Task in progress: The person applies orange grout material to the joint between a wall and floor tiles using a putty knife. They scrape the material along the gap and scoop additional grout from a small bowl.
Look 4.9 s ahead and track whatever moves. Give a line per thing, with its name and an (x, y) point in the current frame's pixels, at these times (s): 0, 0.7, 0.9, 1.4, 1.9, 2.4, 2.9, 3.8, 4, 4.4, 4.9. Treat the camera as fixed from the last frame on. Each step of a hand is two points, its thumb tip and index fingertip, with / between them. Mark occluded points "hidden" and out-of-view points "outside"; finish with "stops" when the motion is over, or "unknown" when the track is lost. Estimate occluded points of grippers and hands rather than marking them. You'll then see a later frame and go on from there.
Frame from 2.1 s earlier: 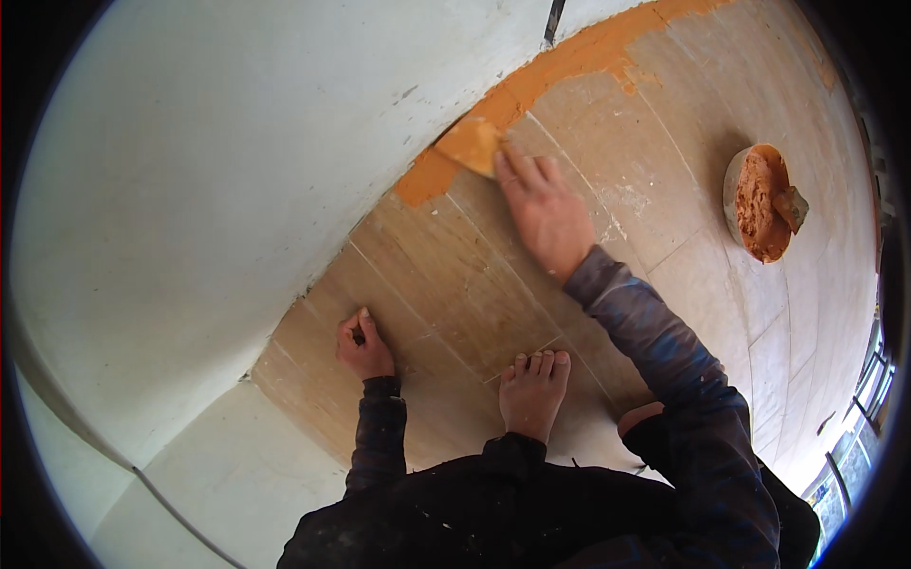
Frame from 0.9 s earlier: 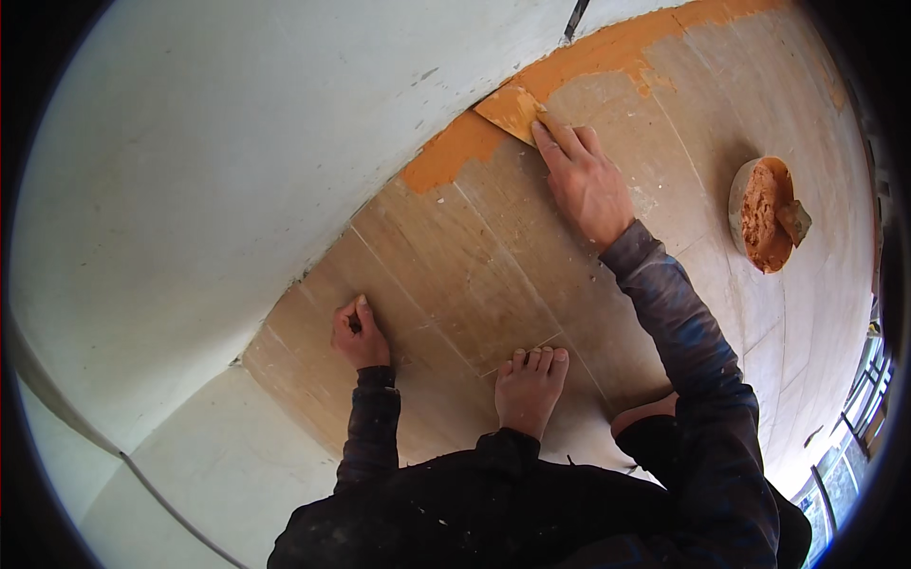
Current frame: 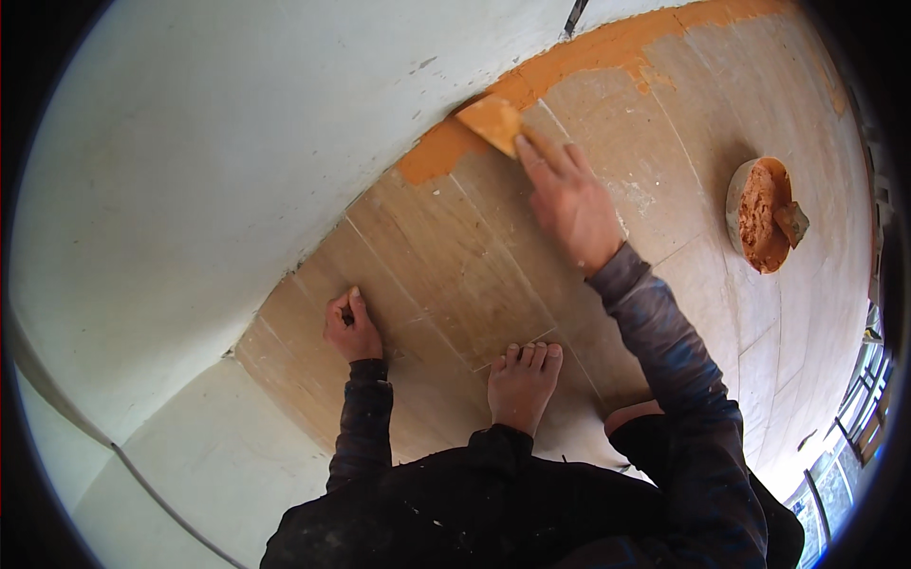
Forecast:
putty knife with pale green handle: (501, 129) (440, 170) (542, 114) (495, 128) (427, 206) (529, 109) (537, 114) (517, 123) (543, 93) (524, 106) (518, 109)
right hand: (538, 189)/(523, 145) (492, 230)/(472, 183) (565, 176)/(552, 124) (529, 182)/(515, 138) (487, 240)/(458, 200) (574, 152)/(551, 114) (592, 152)/(566, 116) (567, 169)/(542, 126) (574, 153)/(558, 102) (554, 170)/(535, 122) (554, 158)/(535, 118)

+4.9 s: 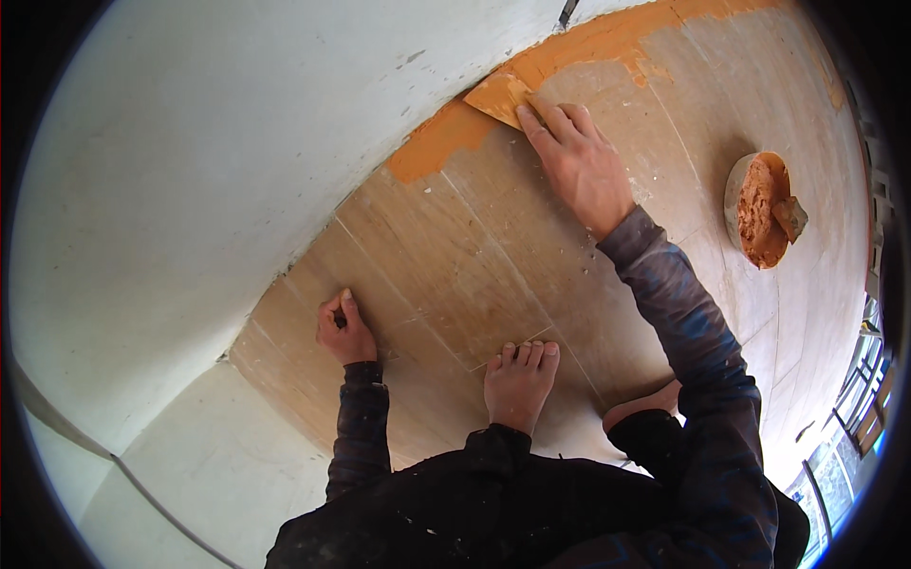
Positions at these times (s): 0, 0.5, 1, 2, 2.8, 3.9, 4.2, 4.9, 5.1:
putty knife with pale green handle: (510, 102) (513, 101) (510, 101) (514, 113) (416, 173) (395, 192) (396, 188) (449, 206) (422, 203)
right hand: (547, 153)/(527, 112) (546, 147)/(529, 106) (542, 148)/(524, 107) (536, 178)/(518, 124) (422, 226)/(416, 183) (422, 241)/(402, 201) (407, 237)/(400, 196) (461, 221)/(448, 198) (437, 220)/(423, 204)

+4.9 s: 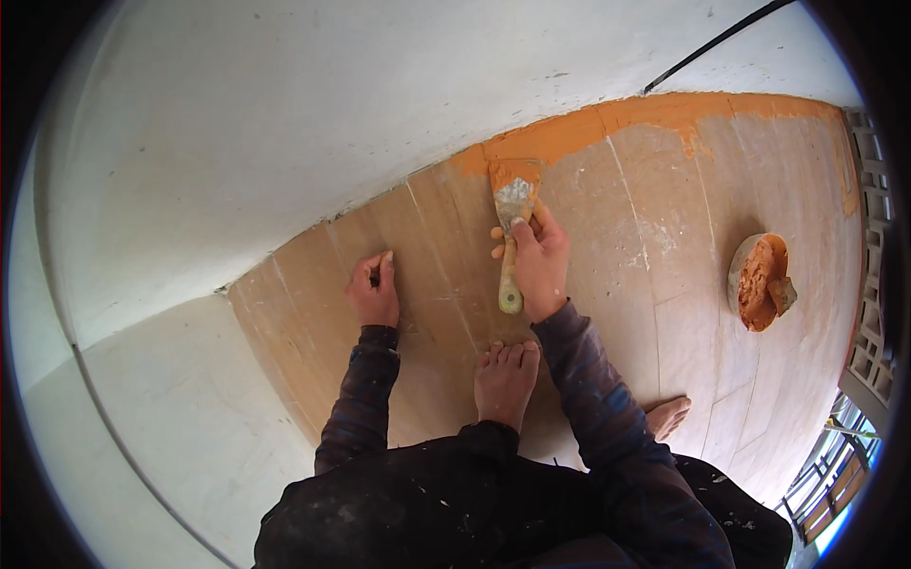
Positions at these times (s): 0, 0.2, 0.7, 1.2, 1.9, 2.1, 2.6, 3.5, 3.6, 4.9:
putty knife with pale green handle: (512, 203) (488, 194) (664, 228) (730, 304) (765, 348) (771, 324) (757, 319) (688, 257) (671, 243) (501, 170)
left hand: (388, 255)/(384, 259) (385, 256)/(381, 259) (497, 260)/(506, 248) (739, 254)/(725, 249) (735, 277)/(721, 272) (730, 293)/(715, 290) (731, 290)/(719, 292) (547, 261)/(537, 263) (514, 260)/(506, 262) (374, 275)/(367, 282)
right hand: (520, 219)/(512, 197) (498, 212)/(489, 195) (661, 268)/(657, 236) (705, 331)/(727, 314) (776, 368)/(774, 354) (782, 325)/(779, 321) (769, 312)/(770, 321) (715, 291)/(710, 274) (702, 281)/(697, 260) (512, 220)/(512, 179)

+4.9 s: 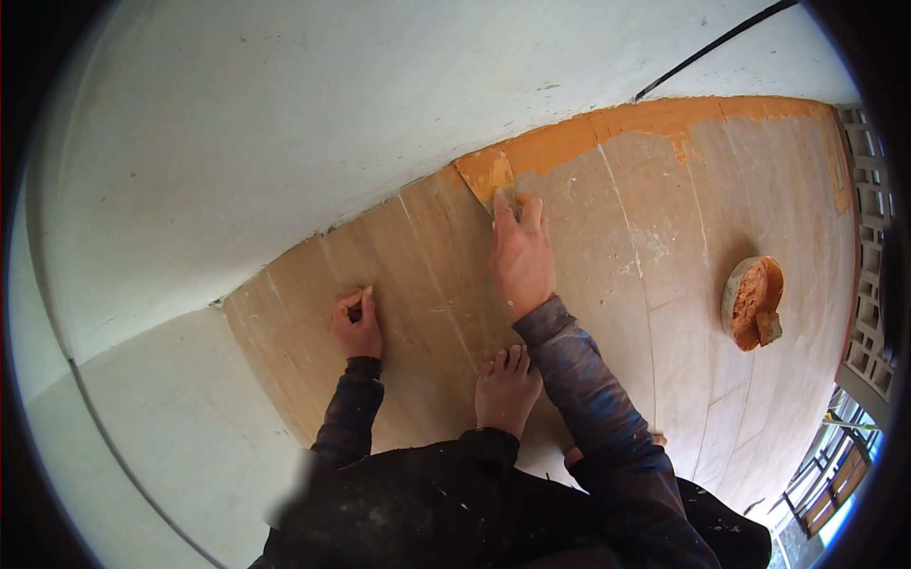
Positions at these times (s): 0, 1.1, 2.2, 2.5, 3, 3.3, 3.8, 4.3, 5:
putty knife with pale green handle: (492, 184) (501, 176) (525, 170) (523, 170) (542, 161) (554, 168) (561, 165) (572, 171) (591, 144)
right hand: (505, 232)/(504, 192) (511, 222)/(513, 188) (537, 220)/(537, 180) (536, 218)/(537, 182) (555, 209)/(553, 171) (567, 219)/(566, 181) (575, 215)/(573, 178) (584, 218)/(581, 183) (603, 188)/(601, 156)

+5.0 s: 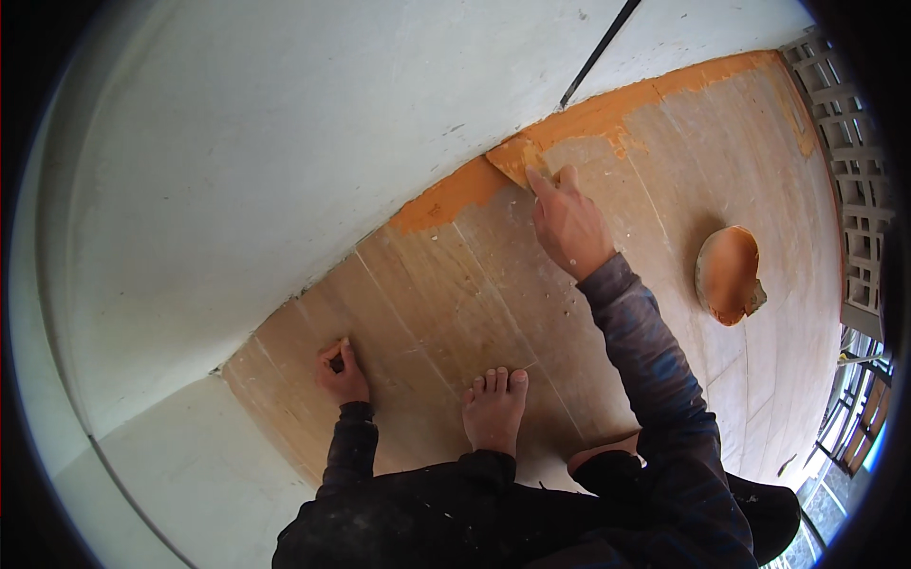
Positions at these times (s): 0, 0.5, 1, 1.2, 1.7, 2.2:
putty knife with pale green handle: (522, 164) (497, 179) (468, 197) (460, 219) (424, 231) (417, 234)
right hand: (543, 204)/(536, 173) (517, 221)/(511, 189) (487, 238)/(483, 205) (483, 262)/(476, 228) (440, 277)/(434, 238) (431, 283)/(425, 239)

